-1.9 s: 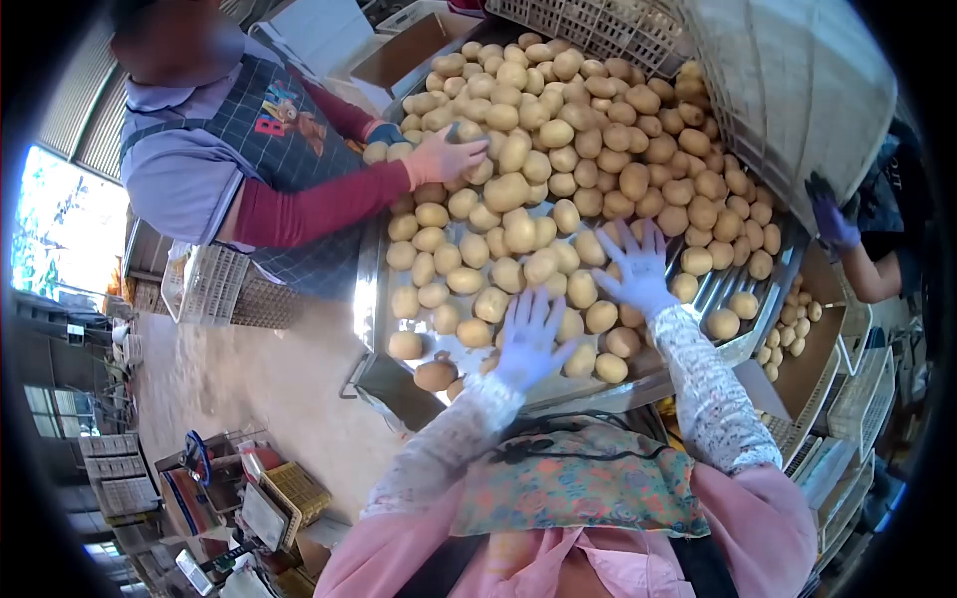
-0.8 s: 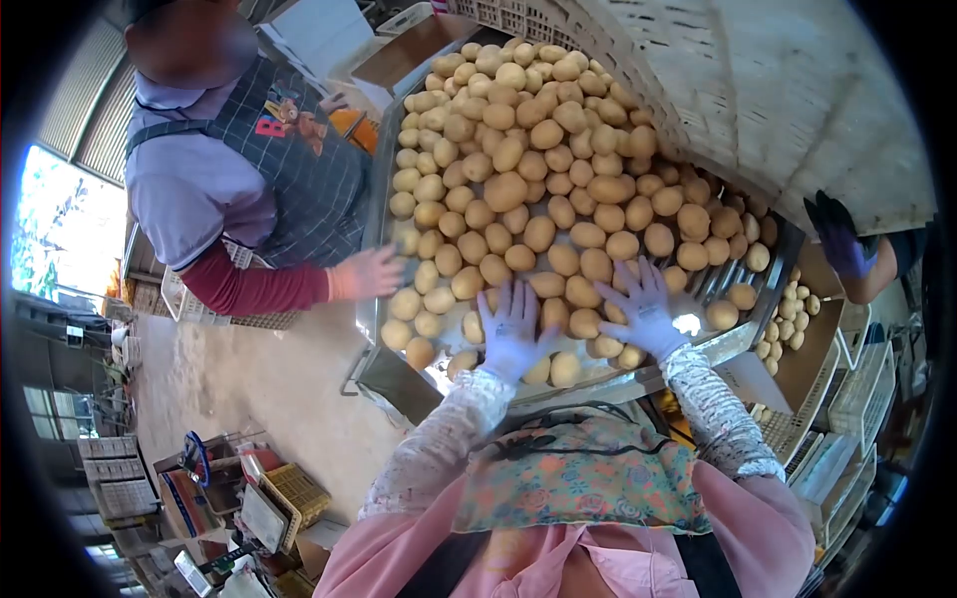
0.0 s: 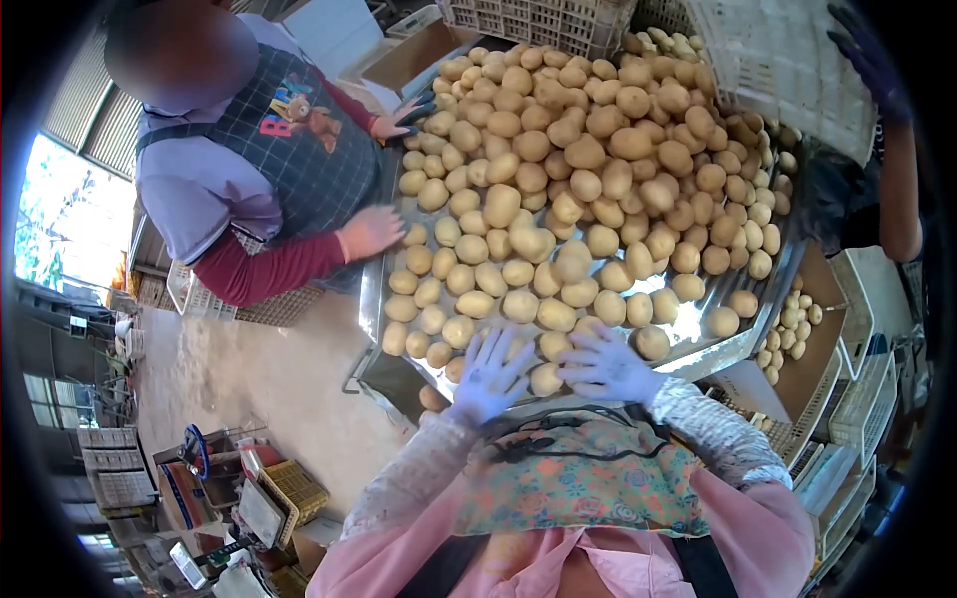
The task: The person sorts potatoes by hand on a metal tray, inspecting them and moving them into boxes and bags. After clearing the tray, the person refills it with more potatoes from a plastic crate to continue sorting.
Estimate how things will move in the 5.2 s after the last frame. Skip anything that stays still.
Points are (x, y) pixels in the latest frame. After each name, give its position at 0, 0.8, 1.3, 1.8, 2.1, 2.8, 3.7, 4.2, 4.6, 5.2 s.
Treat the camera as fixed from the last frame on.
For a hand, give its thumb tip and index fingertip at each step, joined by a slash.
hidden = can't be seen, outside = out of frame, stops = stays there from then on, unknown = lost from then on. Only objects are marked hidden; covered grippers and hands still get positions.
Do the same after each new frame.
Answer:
yellow potato: hidden hidden hidden (717, 324) (740, 307) hidden hidden hidden hidden hidden
left hand: (525, 373)/(530, 341) (485, 395)/(490, 363) (482, 393)/(473, 361) (481, 380)/(471, 346) (497, 348)/(475, 316) (495, 342)/(475, 307) (493, 352)/(481, 314) (517, 400)/(514, 360) (534, 370)/(523, 363) (505, 365)/(483, 346)
right hand: (577, 401)/(556, 384) (560, 388)/(543, 375) (545, 335)/(536, 308) (697, 324)/(720, 300) (709, 333)/(729, 303) (519, 412)/(502, 388) (624, 322)/(626, 289) (605, 369)/(597, 342) (557, 387)/(542, 365) (549, 395)/(538, 386)

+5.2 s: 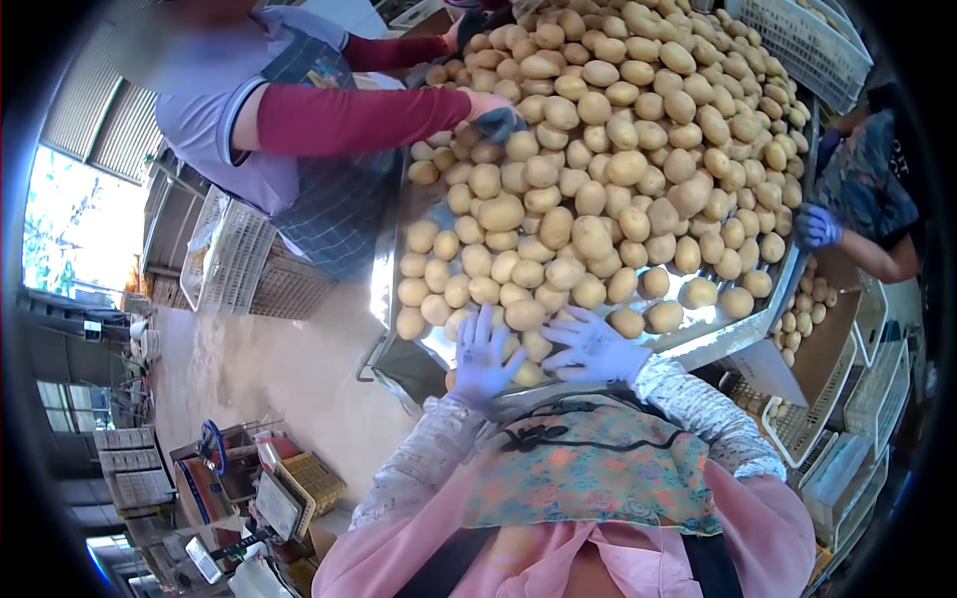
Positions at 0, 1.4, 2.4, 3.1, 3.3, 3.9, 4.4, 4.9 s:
yellow potato: hidden hidden hidden (582, 339) (628, 340) (740, 310) (887, 407) hidden
left hand: (518, 347)/(496, 329) (488, 359)/(482, 331) (531, 339)/(519, 303) (552, 316)/(536, 287) (610, 351)/(605, 304) (595, 304)/(586, 265) (588, 359)/(605, 325) (570, 376)/(574, 333)
right hand: (563, 377)/(552, 368) (564, 309)/(558, 273) (562, 381)/(542, 370) (595, 347)/(590, 316) (629, 334)/(619, 315) (723, 338)/(732, 311) (897, 412)/(901, 395) (765, 338)/(771, 322)

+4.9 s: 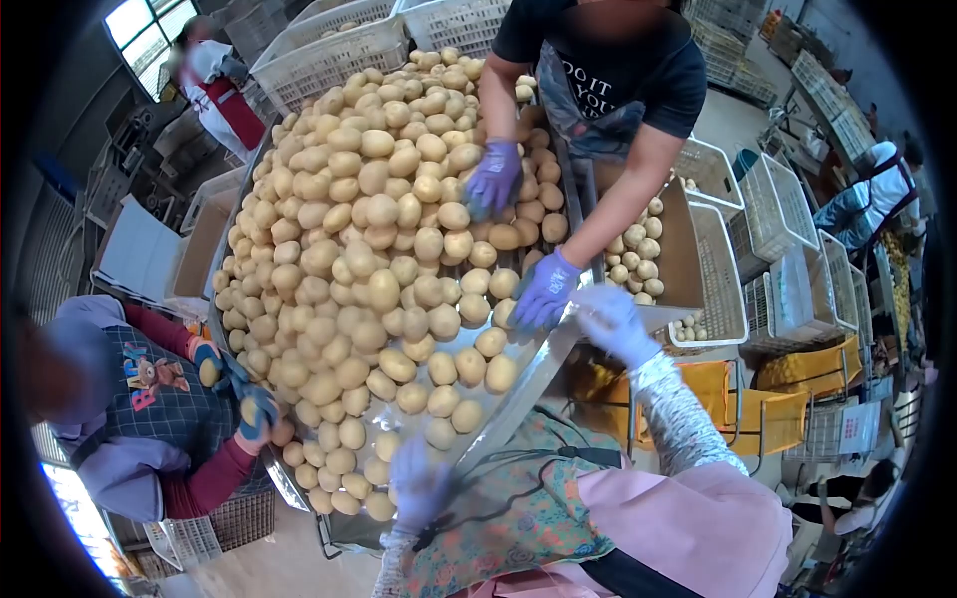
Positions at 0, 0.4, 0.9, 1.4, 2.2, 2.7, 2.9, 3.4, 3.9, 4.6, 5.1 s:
left hand: (444, 467)/(421, 434) (413, 473)/(373, 455) (409, 471)/(369, 455) (407, 469)/(368, 453) (409, 468)/(370, 452) (410, 464)/(377, 447) (411, 485)/(393, 462) (401, 442)/(375, 426) (370, 452)/(340, 438) (412, 450)/(373, 432) (397, 437)/(368, 419)
right hand: (581, 317)/(574, 301) (509, 375)/(502, 367) (508, 374)/(504, 367) (508, 374)/(503, 366) (509, 375)/(501, 368) (493, 401)/(481, 391) (478, 420)/(458, 410) (428, 452)/(398, 443) (431, 473)/(393, 470) (423, 436)/(391, 417) (438, 448)/(415, 445)

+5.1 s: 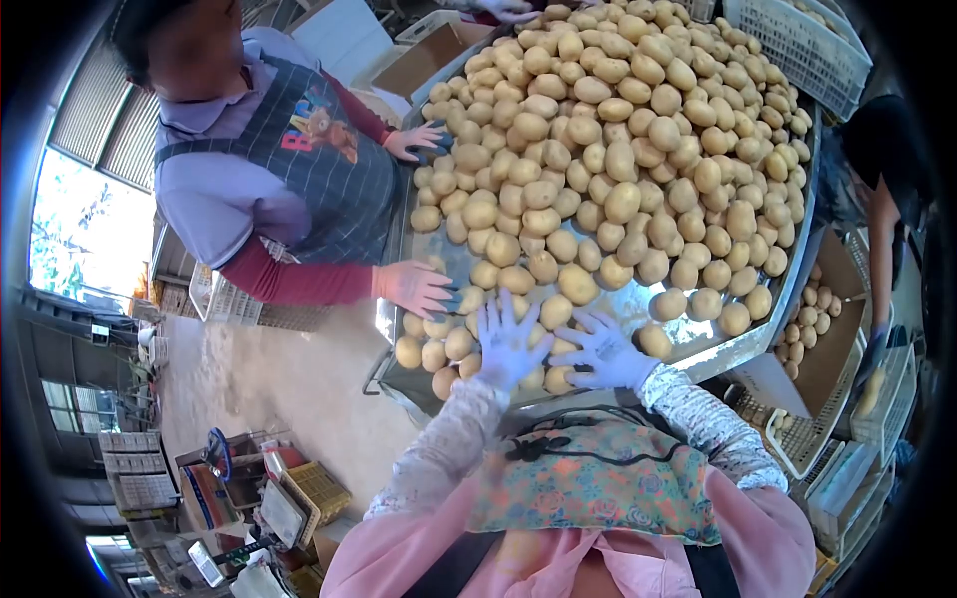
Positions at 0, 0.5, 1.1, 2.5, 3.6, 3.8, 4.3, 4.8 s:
yellow potato: hidden hidden hidden (620, 325) (801, 306) hidden hidden hidden
left hand: (543, 335)/(530, 302) (534, 351)/(526, 323) (547, 356)/(516, 318) (509, 379)/(495, 341) (497, 356)/(469, 321) (553, 341)/(518, 300) (508, 335)/(480, 301) (532, 386)/(529, 348)
right hand: (573, 370)/(558, 355) (548, 393)/(534, 377) (577, 286)/(571, 267) (611, 342)/(620, 307) (784, 308)/(828, 300) (682, 337)/(682, 306) (794, 310)/(816, 300) (692, 282)/(688, 247)

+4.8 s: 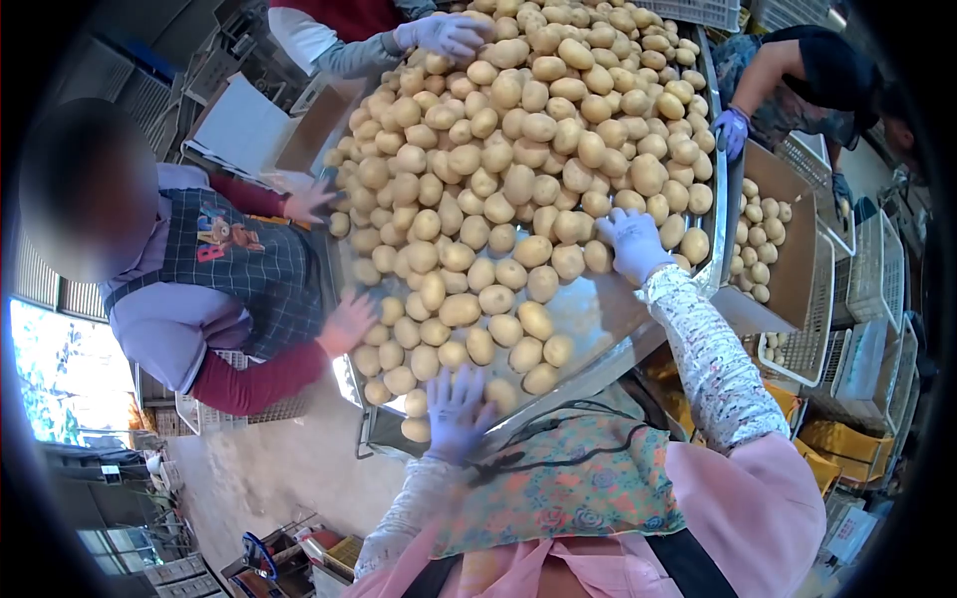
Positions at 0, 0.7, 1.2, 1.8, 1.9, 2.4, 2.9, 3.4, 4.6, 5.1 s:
yellow potato: hidden (650, 245) (613, 243) hidden hidden hidden hidden hidden hidden hidden
left hand: (494, 406)/(478, 372) (479, 364)/(445, 342) (463, 414)/(438, 385) (507, 398)/(479, 365) (492, 418)/(471, 385) (448, 377)/(415, 354) (498, 418)/(489, 383) (519, 378)/(497, 342) (495, 298)/(510, 269) (545, 378)/(541, 342)
right hand: (618, 252)/(602, 221) (705, 221)/(710, 187) (600, 259)/(597, 228) (557, 276)/(556, 236) (558, 285)/(558, 241) (755, 221)/(767, 200) (566, 249)/(562, 206) (568, 262)/(569, 250) (725, 272)/(742, 247) (634, 317)/(631, 297)

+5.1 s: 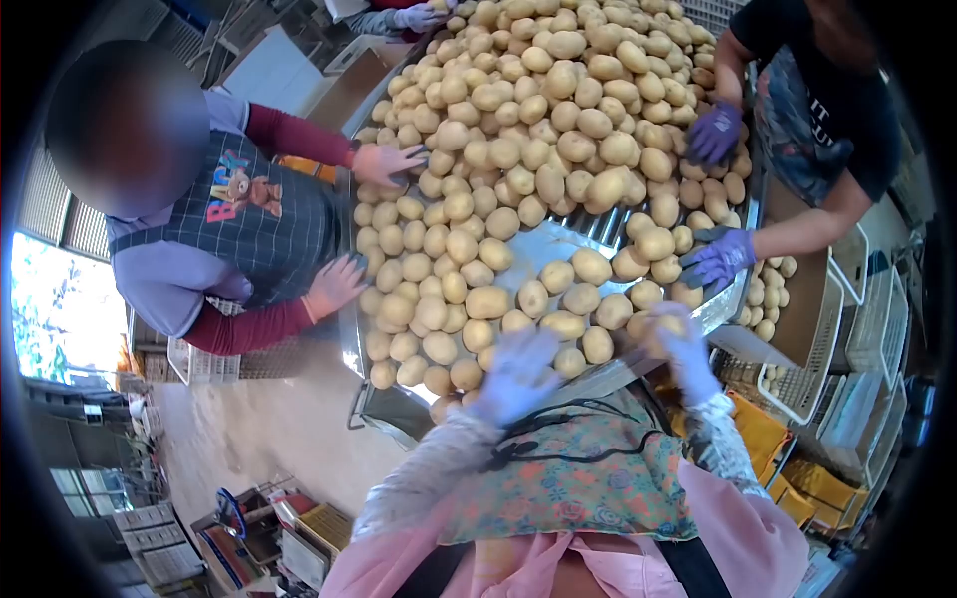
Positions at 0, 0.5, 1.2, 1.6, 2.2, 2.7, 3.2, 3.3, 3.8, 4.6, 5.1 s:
yellow potato: hidden (554, 281) (561, 299) hidden hidden hidden hidden hidden hidden hidden hidden
yellow potato: hidden hidden hidden hidden hidden hidden hidden hidden hidden (496, 355) (533, 375)
left hand: (559, 376)/(562, 340) (512, 368)/(496, 334) (505, 332)/(494, 295) (456, 396)/(435, 359) (469, 392)/(458, 360) (561, 340)/(543, 293) (483, 359)/(451, 331) (505, 373)/(484, 343) (424, 340)/(388, 320) (477, 367)/(461, 350) (470, 335)/(452, 314)
right hand: (657, 330)/(656, 309) (571, 305)/(555, 276) (544, 325)/(554, 275) (722, 398)/(722, 373) (552, 382)/(528, 361) (577, 322)/(572, 299) (737, 290)/(750, 265) (635, 348)/(626, 327) (510, 398)/(478, 383) (510, 414)/(488, 414) (542, 367)/(530, 357)

